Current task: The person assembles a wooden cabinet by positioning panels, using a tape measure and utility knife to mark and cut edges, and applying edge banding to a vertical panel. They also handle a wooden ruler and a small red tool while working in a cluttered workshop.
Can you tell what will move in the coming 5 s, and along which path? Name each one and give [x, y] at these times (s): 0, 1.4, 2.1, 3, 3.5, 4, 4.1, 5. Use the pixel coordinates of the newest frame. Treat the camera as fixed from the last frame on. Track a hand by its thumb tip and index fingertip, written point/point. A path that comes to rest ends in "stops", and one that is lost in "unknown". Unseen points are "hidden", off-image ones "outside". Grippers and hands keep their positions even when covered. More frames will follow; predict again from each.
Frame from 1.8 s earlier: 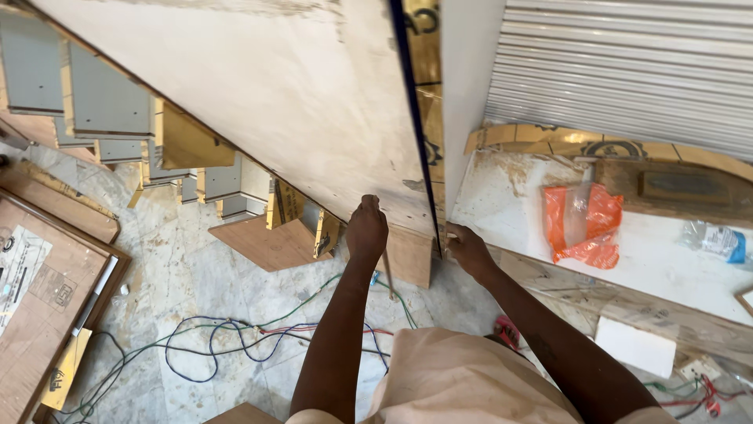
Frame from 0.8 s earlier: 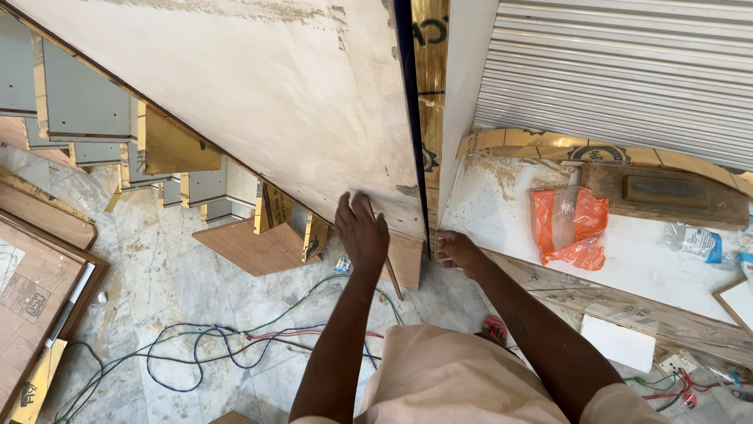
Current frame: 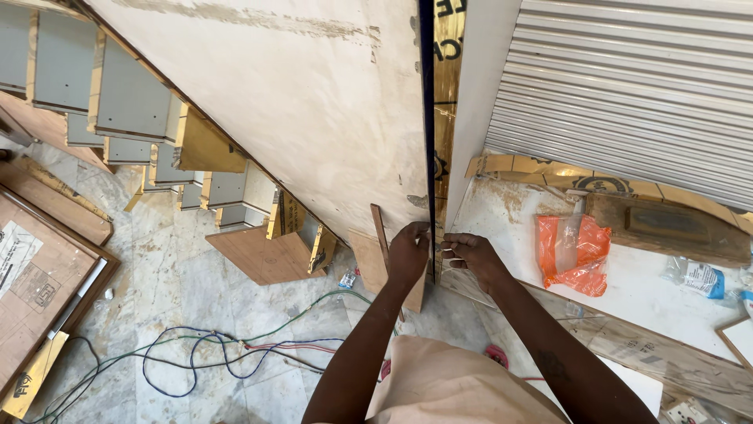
left hand: [425, 234]/[425, 226] [441, 132]/[410, 109] unknown
right hand: [454, 246]/[445, 241] [451, 124]/[461, 122] unknown

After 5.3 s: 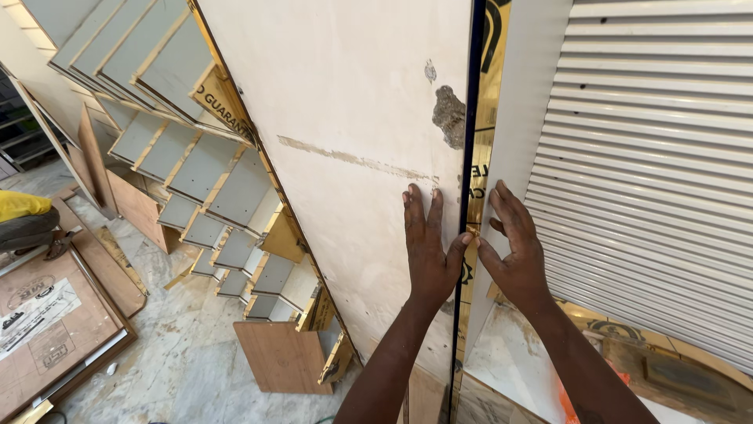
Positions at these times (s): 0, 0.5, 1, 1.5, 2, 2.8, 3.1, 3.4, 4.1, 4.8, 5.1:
right hand: [476, 239]/[493, 190] [472, 234]/[491, 195] [489, 245]/[492, 200] [472, 228]/[491, 199] [472, 233]/[492, 200] [473, 232]/[491, 201] [472, 232]/[491, 202] [476, 233]/[491, 201] [477, 237]/[490, 205] [473, 234]/[489, 210] [475, 270]/[480, 242]

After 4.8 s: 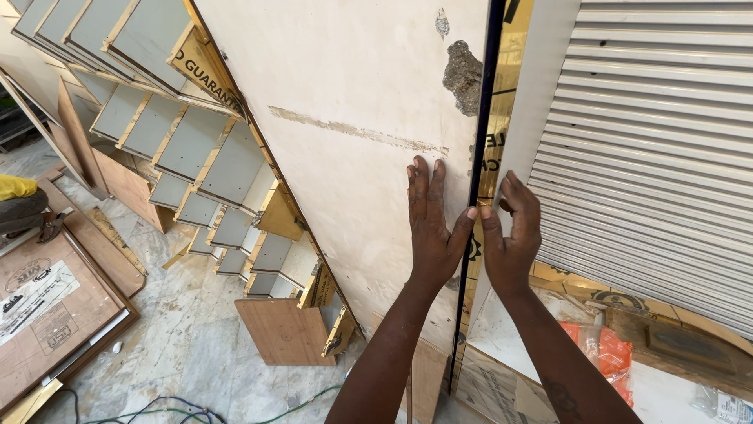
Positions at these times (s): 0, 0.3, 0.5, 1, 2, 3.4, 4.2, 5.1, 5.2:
left hand: [475, 209]/[438, 165] [482, 217]/[439, 172] [480, 233]/[441, 191] [474, 275]/[427, 239] [463, 401]/[453, 373] [507, 395]/[530, 374] [512, 411]/[529, 375] outside outside
right hand: [484, 210]/[503, 183] [486, 247]/[492, 218] [488, 273]/[487, 242] [484, 315]/[477, 284] [497, 397]/[491, 355] outside/[597, 413] outside outside outside

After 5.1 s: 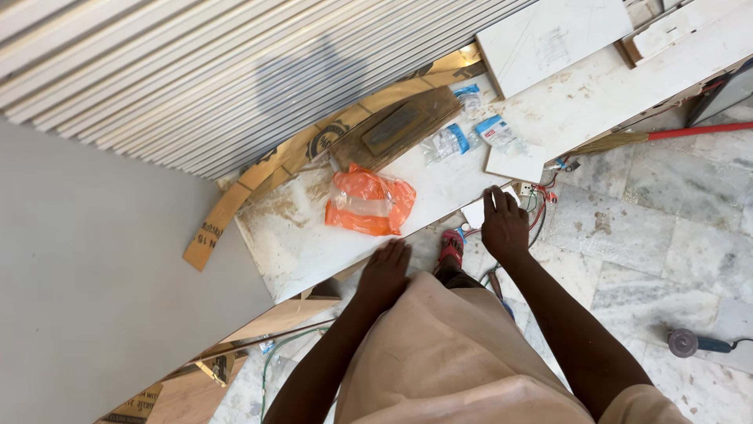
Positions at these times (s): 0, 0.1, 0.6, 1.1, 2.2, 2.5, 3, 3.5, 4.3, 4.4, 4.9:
small square white laminated block: [515, 161] [515, 161] [515, 144] [507, 134] [514, 137] [544, 139] [478, 193] [532, 158] [532, 156] [532, 156] [468, 186]
left hand: [405, 280]/[405, 247] [418, 269]/[423, 236] [462, 240]/[467, 210] [449, 243]/[462, 217] [462, 245]/[467, 213] [463, 236]/[463, 207] [443, 235]/[438, 204] [464, 230]/[474, 201] [461, 222]/[468, 204] [458, 223]/[465, 206] [425, 231]/[426, 215]
right hand: [490, 218]/[489, 190] [502, 213]/[500, 186] [527, 176]/[534, 156] [518, 188]/[522, 157] [513, 169]/[522, 129] [531, 171]/[545, 129] [474, 224]/[480, 181] [517, 185]/[539, 146] [517, 184]/[538, 147] [516, 184]/[538, 147] [458, 214]/[475, 173]

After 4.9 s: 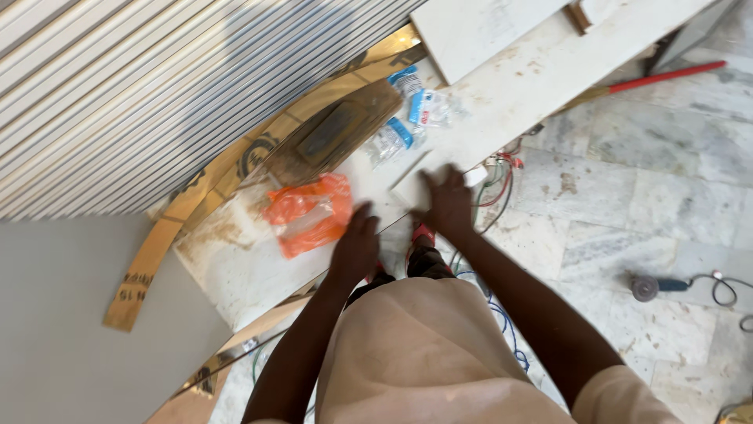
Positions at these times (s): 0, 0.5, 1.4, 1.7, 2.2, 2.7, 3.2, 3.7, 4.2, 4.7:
small square white laminated block: [420, 183] [376, 204] [370, 215] stops
left hand: [379, 237]/[377, 221] [382, 248]/[387, 221] [485, 208]/[481, 162] [506, 190]/[507, 146] [514, 164]/[529, 127] [559, 131]/[585, 92] [630, 76]/[651, 40] [619, 88]/[633, 54] [603, 99]/[614, 69] [586, 109]/[594, 80]
right hand: [411, 214]/[425, 169] [412, 221]/[417, 185] [566, 138]/[558, 105] [570, 150]/[551, 117] [584, 132]/[568, 97] [618, 109]/[619, 67] [707, 48]/[695, 15] [710, 42]/[695, 14] [655, 78]/[646, 46] [634, 98]/[623, 65]

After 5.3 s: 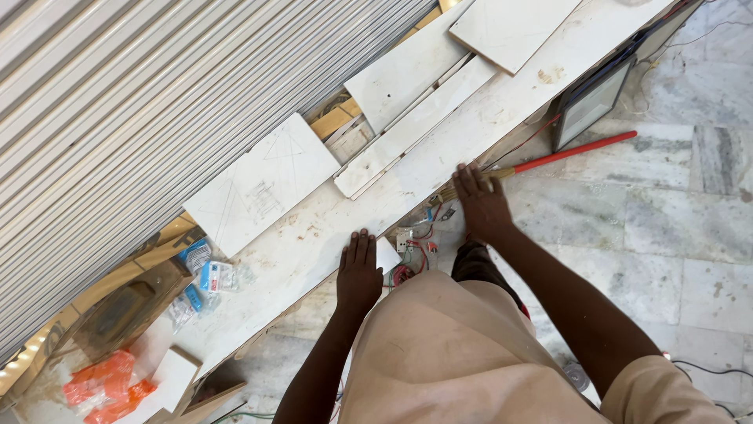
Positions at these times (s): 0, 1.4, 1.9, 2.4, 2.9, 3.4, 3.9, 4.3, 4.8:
left hand: [381, 269]/[371, 236] [476, 187]/[476, 154] [483, 190]/[476, 151] [475, 196]/[471, 157] [474, 193]/[467, 160] [505, 181]/[473, 156] [524, 168]/[497, 139] [582, 131]/[569, 93] [603, 116]/[591, 75]
right hand: [469, 202]/[456, 172] [582, 107]/[573, 82] [534, 147]/[526, 119] [543, 153]/[529, 122] [601, 98]/[587, 71] [680, 42]/[670, 8] [686, 42]/[686, 3] [692, 36]/[691, 1] [681, 35]/[672, 5]

